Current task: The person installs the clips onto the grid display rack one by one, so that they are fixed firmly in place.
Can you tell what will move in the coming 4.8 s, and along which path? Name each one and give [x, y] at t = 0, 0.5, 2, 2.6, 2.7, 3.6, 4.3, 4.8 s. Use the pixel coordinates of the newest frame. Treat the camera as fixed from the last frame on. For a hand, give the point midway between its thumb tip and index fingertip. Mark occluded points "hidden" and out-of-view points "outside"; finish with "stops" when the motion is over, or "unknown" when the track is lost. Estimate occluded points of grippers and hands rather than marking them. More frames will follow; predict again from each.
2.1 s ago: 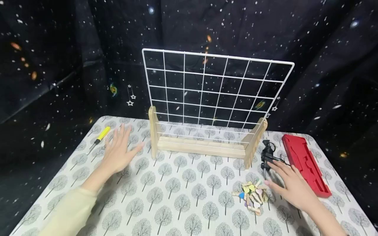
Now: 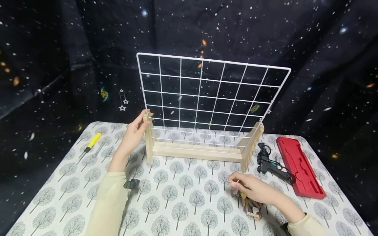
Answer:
blue heart wooden clip: [232, 182] [225, 141] [143, 49] [142, 51] [141, 51] stops
right hand: [227, 182] [224, 142] [137, 43] [134, 45] [133, 45] [170, 101] [233, 183] [244, 184]

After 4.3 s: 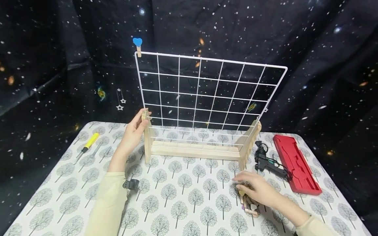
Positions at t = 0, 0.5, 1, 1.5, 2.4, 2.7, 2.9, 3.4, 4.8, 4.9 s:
yellow heart wooden clip: hidden hidden [243, 185] [243, 178] [208, 140] [183, 119] [173, 95] [150, 43] [149, 48] [149, 48]
right hand: [231, 181] [243, 182] [238, 182] [238, 177] [203, 141] [185, 119] [173, 97] [150, 44] [145, 46] [143, 46]

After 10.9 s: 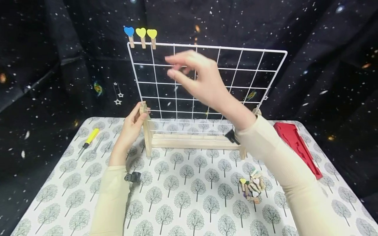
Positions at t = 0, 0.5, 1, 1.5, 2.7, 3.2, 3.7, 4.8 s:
yellow heart wooden clip: [243, 184] [243, 184] [243, 184] [245, 183] [236, 160] [217, 100] [191, 39] [161, 40]
right hand: [167, 70] [205, 138] [240, 175] [238, 181] [229, 156] [212, 98] [189, 38] [159, 36]

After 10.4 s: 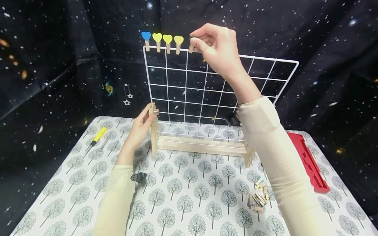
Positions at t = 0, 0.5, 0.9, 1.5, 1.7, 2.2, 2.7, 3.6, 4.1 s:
purple heart wooden clip: hidden hidden hidden hidden [252, 206] [252, 206] [251, 204] [251, 189] [242, 153]
right hand: [189, 42] [187, 42] [187, 41] [216, 104] [224, 142] [247, 192] [246, 202] [245, 186] [237, 153]

